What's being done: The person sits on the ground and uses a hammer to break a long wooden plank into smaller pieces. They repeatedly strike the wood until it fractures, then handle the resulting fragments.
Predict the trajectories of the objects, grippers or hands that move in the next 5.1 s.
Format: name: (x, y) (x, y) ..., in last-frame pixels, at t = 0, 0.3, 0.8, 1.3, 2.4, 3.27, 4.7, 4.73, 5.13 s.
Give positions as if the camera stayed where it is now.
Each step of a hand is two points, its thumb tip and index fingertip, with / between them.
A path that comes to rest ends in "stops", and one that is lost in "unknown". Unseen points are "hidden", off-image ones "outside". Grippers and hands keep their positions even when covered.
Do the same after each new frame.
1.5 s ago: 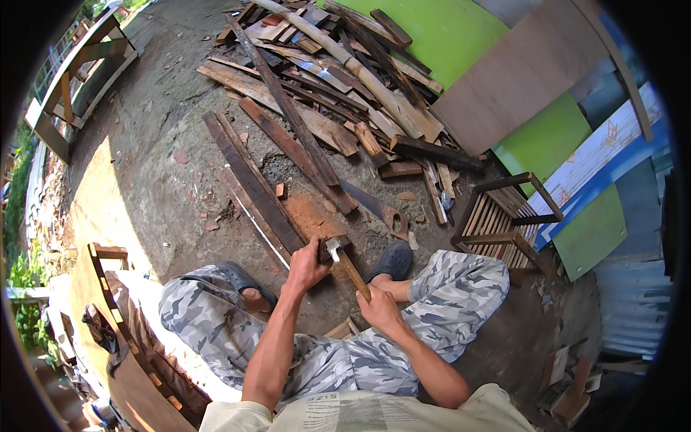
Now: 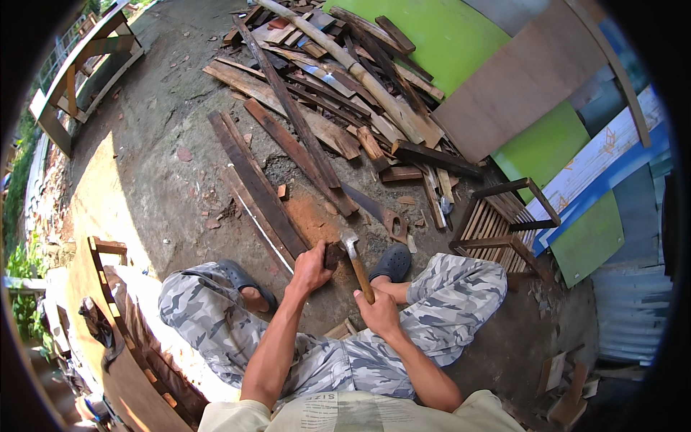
claw hammer with wooden handle: (360, 269) (365, 273) (361, 269) (365, 266) (375, 260) (357, 274) (367, 276) (367, 275) (374, 274)
left hand: (332, 265)/(327, 249) (332, 263)/(327, 245) (333, 266)/(329, 248) (331, 261)/(322, 244) (326, 258)/(314, 241) (329, 262)/(320, 244) (340, 267)/(336, 249) (340, 269)/(337, 250) (337, 262)/(329, 244)

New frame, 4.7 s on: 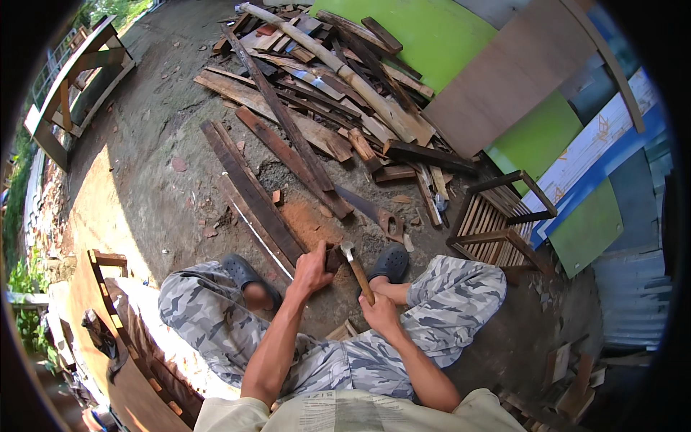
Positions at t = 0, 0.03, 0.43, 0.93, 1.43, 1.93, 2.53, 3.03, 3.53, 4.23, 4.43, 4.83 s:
claw hammer with wooden handle: (360, 273) (359, 272) (366, 271) (357, 269) (360, 267) (361, 266) (370, 258) (391, 253) (396, 265) (355, 255) (362, 269) (371, 273)
short dark wooden plank: (334, 258) (334, 259) (331, 249) (324, 244) (323, 243) (321, 243) (326, 247) stops
left hand: (332, 266)/(328, 248) (333, 267)/(329, 249) (330, 261)/(320, 243) (328, 255)/(313, 239) (325, 253)/(311, 238) (324, 252)/(310, 238) (324, 260)/(313, 245) (325, 260)/(318, 245) (327, 258)/(318, 242) (321, 255)/(309, 241) stops
right hand: (361, 291)/(367, 297) (359, 291)/(366, 297) (364, 290)/(367, 296) (358, 287)/(363, 294) (360, 284)/(366, 290) (364, 284)/(368, 292) (361, 276)/(366, 285) (372, 272)/(376, 287) (369, 280)/(370, 292) (357, 280)/(361, 286) (358, 289)/(360, 291) (356, 285)/(360, 292)

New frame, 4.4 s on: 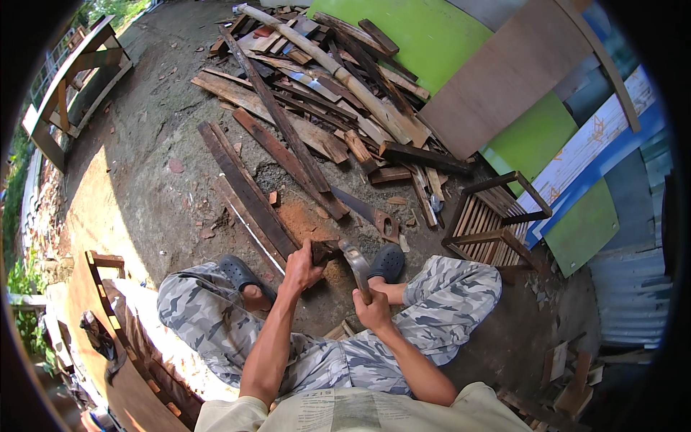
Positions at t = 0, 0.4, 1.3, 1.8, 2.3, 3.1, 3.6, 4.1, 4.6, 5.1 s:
claw hammer with wooden handle: (360, 273) (368, 277) (352, 275) (347, 269) (345, 264) (347, 269) (337, 267) (359, 254) (367, 275) (366, 270)
short dark wooden plank: (324, 249) (325, 250) (321, 252) (310, 248) (314, 251) (316, 249) (311, 250) (321, 248) (318, 247) (312, 244)
left hand: (323, 262)/(311, 247) (321, 261)/(310, 246) (320, 261)/(307, 247) (312, 258)/(298, 246) (316, 260)/(301, 245) (318, 259)/(304, 245) (318, 259)/(304, 247) (317, 259)/(303, 245) (315, 255)/(299, 243) (308, 248)/(290, 239)
right hand: (355, 293)/(357, 295) (353, 289)/(357, 296) (355, 291)/(360, 301) (349, 289)/(355, 297) (346, 284)/(350, 290) (347, 290)/(353, 299) (341, 292)/(345, 297) (345, 278)/(350, 283) (346, 282)/(350, 285) (345, 276)/(348, 286)

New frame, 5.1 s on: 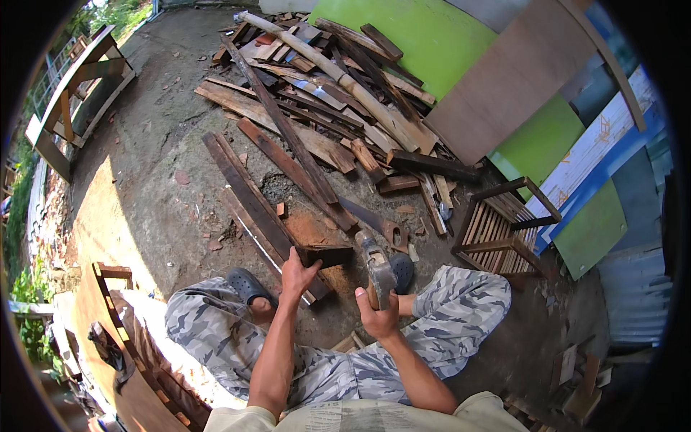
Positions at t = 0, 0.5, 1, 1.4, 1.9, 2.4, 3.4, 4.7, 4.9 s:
claw hammer with wooden handle: (379, 285) (406, 270) (396, 269) (375, 258) (378, 257) (355, 262) (359, 259) (368, 270) (365, 281)
short dark wooden plank: (324, 256) (329, 258) (327, 257) (326, 258) (323, 257) (313, 255) (317, 259) (321, 263) (303, 261)
left hand: (320, 261)/(301, 251) (327, 266)/(308, 256) (324, 265)/(305, 256) (321, 264)/(303, 255) (313, 261)/(296, 254) (303, 259)/(287, 251) (305, 262)/(288, 252) (315, 265)/(295, 254) (285, 254)/(262, 247)
right hand: (357, 291)/(361, 300) (378, 278)/(384, 299) (373, 280)/(377, 290) (365, 278)/(369, 290) (365, 279)/(368, 293) (349, 287)/(355, 295) (354, 280)/(359, 294) (363, 292)/(366, 297) (360, 301)/(363, 305)

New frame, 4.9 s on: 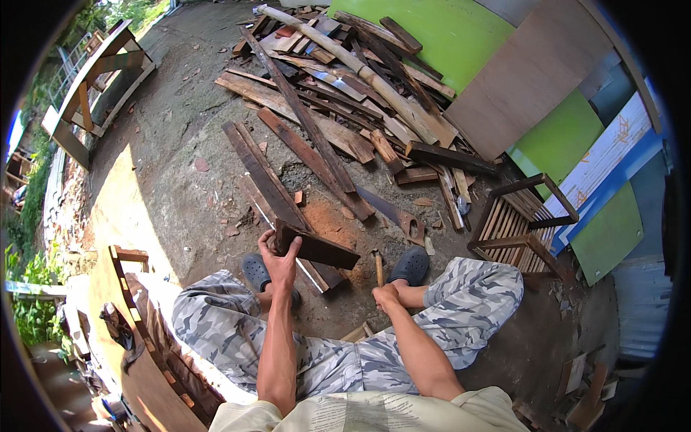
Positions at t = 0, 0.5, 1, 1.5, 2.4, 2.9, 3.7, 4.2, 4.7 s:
claw hammer with wooden handle: (379, 271) (387, 261) (469, 247) (479, 223) stops
short dark wooden plank: (316, 247) (309, 265) (327, 267) (394, 246) (363, 248) (366, 249) (336, 249) (291, 252) (289, 247)
left hand: (298, 239)/(276, 232) (246, 239)/(264, 226) (299, 220)/(313, 220) (407, 197)/(408, 201) (367, 208)/(359, 201) (342, 209)/(345, 214) (344, 236)/(330, 218) (314, 250)/(316, 228) (288, 252)/(296, 227)
right hand: (373, 291)/(376, 296) (387, 280)/(392, 282) (433, 255)/(443, 244) (404, 252)/(376, 251) (351, 261)/(369, 249) (347, 268)/(378, 245) (377, 248)/(390, 237) (422, 240)/(437, 244) (422, 239)/(434, 240)

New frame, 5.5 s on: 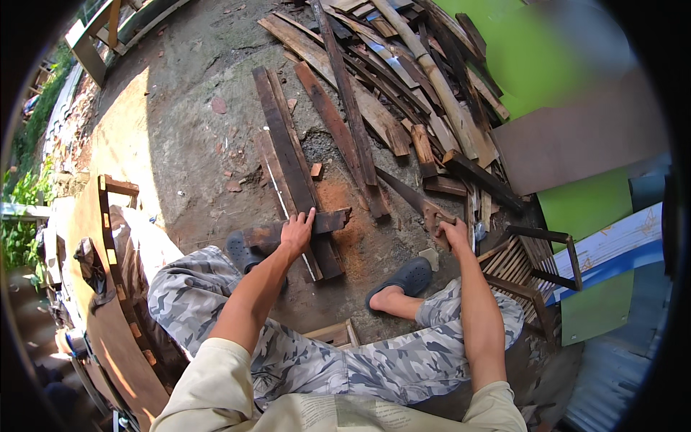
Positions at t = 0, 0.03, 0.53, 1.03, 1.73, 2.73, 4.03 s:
short dark wooden plank: (298, 228) (298, 228) (299, 223) (296, 220) (311, 219) (321, 215) (330, 214)
hand saw with wooden handle: (415, 199) (414, 198) (458, 232) (445, 232) (435, 252) (448, 277) (419, 255)
left hand: (305, 233)/(311, 205) (305, 235)/(313, 207) (316, 244)/(324, 217) (334, 247)/(323, 215) (324, 233)/(322, 208) (328, 230)/(324, 195) (346, 225)/(326, 201)
right hand: (443, 225)/(444, 222) (443, 223)/(444, 221) (485, 249)/(486, 243) (433, 254)/(438, 245) (419, 283)/(426, 279) (422, 311)/(426, 305) (384, 316)/(402, 311)

